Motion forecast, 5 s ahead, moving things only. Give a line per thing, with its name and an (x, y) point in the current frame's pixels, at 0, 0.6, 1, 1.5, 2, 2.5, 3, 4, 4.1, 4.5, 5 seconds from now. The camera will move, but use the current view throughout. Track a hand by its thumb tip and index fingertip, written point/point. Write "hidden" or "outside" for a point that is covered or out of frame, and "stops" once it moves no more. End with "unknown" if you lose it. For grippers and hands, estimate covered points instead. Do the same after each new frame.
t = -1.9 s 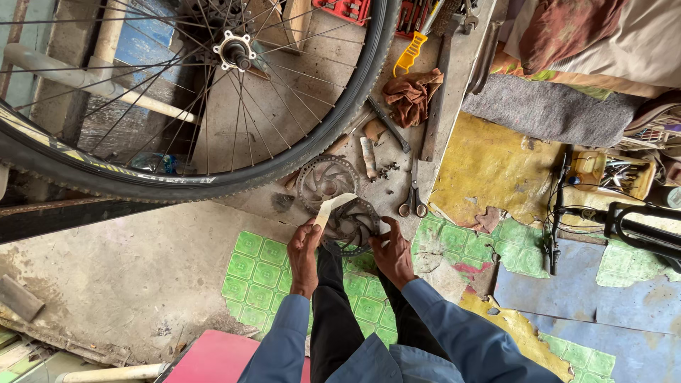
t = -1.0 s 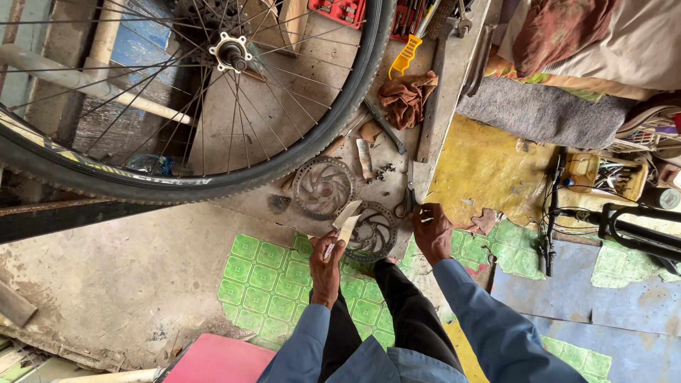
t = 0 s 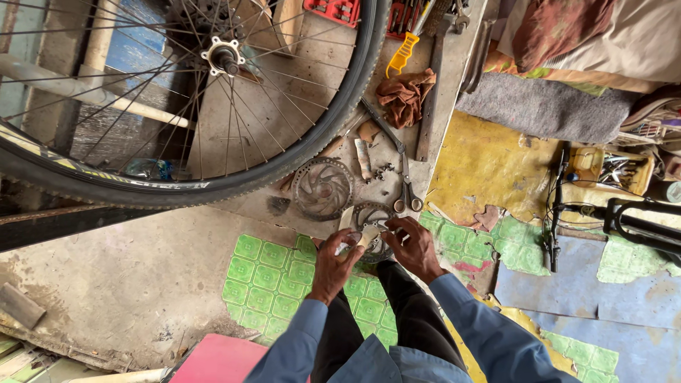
roll of masking tape: (345, 244) (340, 224) (337, 211) (328, 210) (322, 212) stops
left hand: (363, 247)/(353, 232) (356, 234)/(348, 230) (356, 218)/(343, 219) (352, 214)/(338, 220) (346, 202)/(343, 212) (352, 203)/(347, 200) (353, 204)/(346, 202) (355, 209)/(347, 205) (357, 210)/(348, 205) (353, 205)/(348, 204) (351, 203)/(347, 203)
right hand: (384, 233)/(387, 223) (370, 222)/(377, 222) (370, 200)/(377, 205) (387, 195)/(393, 201) (377, 199)/(384, 205) (377, 198)/(384, 206) (378, 198)/(384, 206) (378, 198)/(384, 206) (378, 198)/(383, 206) (377, 196)/(385, 203) (372, 213)/(367, 192)

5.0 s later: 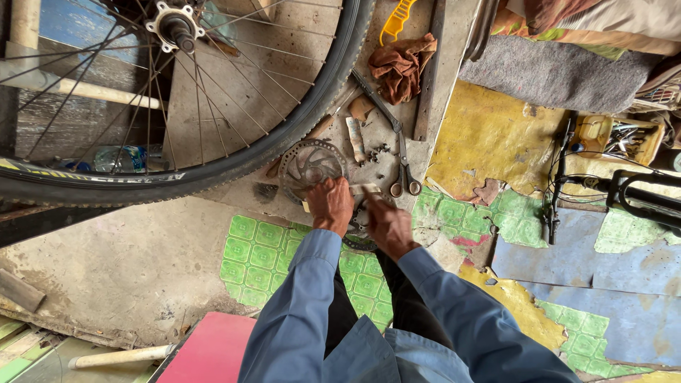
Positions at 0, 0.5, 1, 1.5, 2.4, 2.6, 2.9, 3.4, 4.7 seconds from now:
roll of masking tape: (314, 202) (315, 204) (312, 199) (313, 201) (327, 237) stops
left hand: (344, 187)/(340, 187) (347, 193)/(341, 192) (346, 191)/(334, 206) (341, 202)/(333, 205) (336, 230)/(330, 231) (336, 233)/(331, 235) (334, 235)/(326, 239) (334, 232)/(324, 231) (329, 229)/(329, 227)
right hand: (366, 198)/(360, 176) (378, 218)/(370, 178) (373, 217)/(367, 180) (362, 220)/(349, 183) (361, 236)/(337, 207) (361, 236)/(335, 212) (365, 241)/(338, 215) (358, 241)/(333, 214) (405, 181)/(420, 172)

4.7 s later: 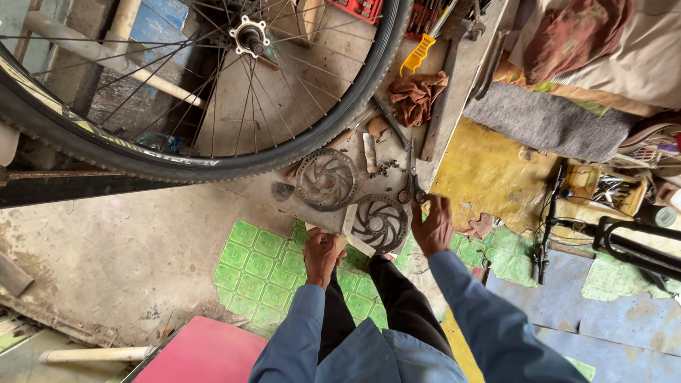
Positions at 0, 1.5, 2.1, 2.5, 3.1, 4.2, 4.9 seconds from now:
roll of masking tape: (330, 239) (333, 240) (332, 241) (331, 240) (329, 240) (317, 240) (315, 240)
black-handled scissors: (412, 173) (377, 267) (377, 267) (371, 256) (362, 249) (411, 183) (407, 182)
left hand: (336, 231)/(336, 230) (343, 230)/(341, 243) (341, 235)/(340, 247) (339, 234)/(338, 246) (337, 235)/(337, 246) (342, 228)/(313, 237) (338, 232)/(314, 237)
right hand: (410, 194)/(424, 187) (390, 282)/(386, 287) (393, 278)/(387, 286) (389, 265)/(382, 278) (382, 250)/(379, 261) (405, 197)/(417, 195) (410, 198)/(415, 187)

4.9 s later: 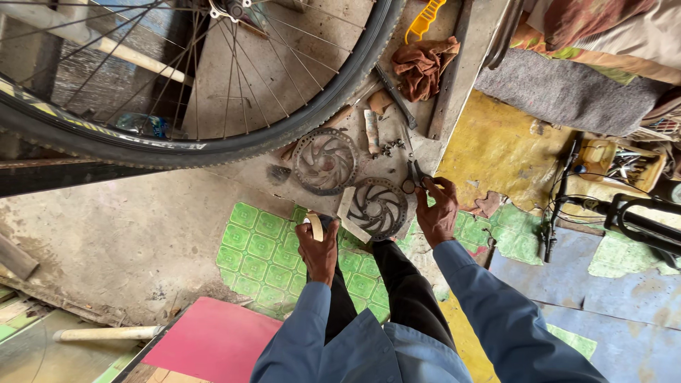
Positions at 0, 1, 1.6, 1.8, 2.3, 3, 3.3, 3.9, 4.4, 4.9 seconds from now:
roll of masking tape: (315, 226) (314, 220) (328, 215) (332, 218) (344, 224) (333, 215) (340, 217) (331, 204) hidden hidden
left hand: (339, 217)/(313, 223) (329, 220)/(317, 220) (333, 223)/(333, 224) (338, 226)/(338, 227) (355, 238)/(350, 237) (355, 220)/(339, 228) (356, 230)/(345, 228) (351, 199)/(343, 211) (359, 202)/(345, 197) (354, 191)/(340, 195)
right hand: (415, 180)/(421, 168) (363, 170)/(373, 166) (402, 196)/(405, 178) (400, 198)/(399, 180) (361, 225)/(364, 218) (375, 210)/(380, 208) (392, 208)/(398, 207) (383, 166)/(389, 166) stops

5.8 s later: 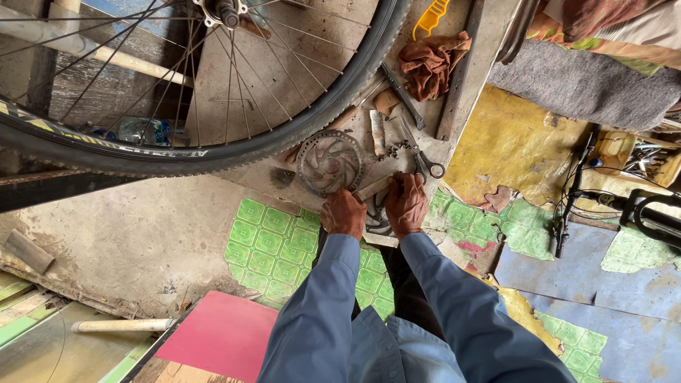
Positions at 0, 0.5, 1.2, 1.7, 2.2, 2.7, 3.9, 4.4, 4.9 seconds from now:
roll of masking tape: hidden hidden hidden hidden hidden (337, 207) (341, 208) (338, 211) (324, 224)
black-handled scissors: (417, 151) (417, 151) (417, 151) (417, 151) (417, 151) (424, 160) (382, 228) (379, 229) (402, 231)
left hand: (362, 199)/(347, 197) (368, 193)/(346, 198) (357, 192)/(348, 199) (358, 190)/(353, 207) (356, 194)/(352, 210) (354, 187)/(347, 214) (353, 193)/(354, 216) (350, 197)/(351, 222) (311, 207)/(324, 216)
right hand: (390, 167)/(395, 169) (387, 167)/(394, 168) (376, 180)/(395, 175) (363, 184)/(390, 180) (374, 178)/(396, 179) (428, 171)/(440, 161) (389, 245)/(404, 231) (385, 242)/(395, 235) (396, 234)/(414, 217)

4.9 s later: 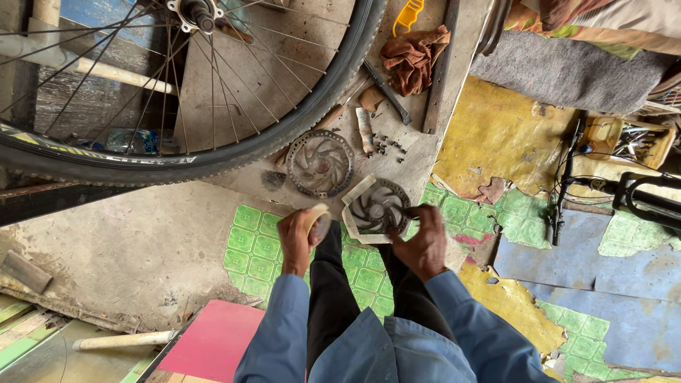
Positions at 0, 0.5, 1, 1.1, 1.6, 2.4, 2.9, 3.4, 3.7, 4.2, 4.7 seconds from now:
roll of masking tape: (317, 223) (313, 222) (309, 223) (310, 223) (351, 228) (343, 222) (332, 206) (331, 198) hidden hidden hidden
black-handled scissors: (396, 226) (399, 149) (396, 141) stops
left hand: (304, 207)/(318, 216) (356, 218)/(319, 209) (346, 213)/(313, 214) (344, 215)/(309, 212) (364, 242)/(356, 243) (363, 230)/(348, 235) (348, 215)/(335, 215) (349, 194)/(342, 195) (355, 197)/(342, 191) stops
right hand: (390, 230)/(407, 211) (406, 160)/(415, 144) (408, 207)/(414, 197) (409, 205)/(410, 196) (375, 220)/(373, 208) (389, 224)/(393, 223) (401, 193)/(405, 194) (386, 170)/(392, 172) stops

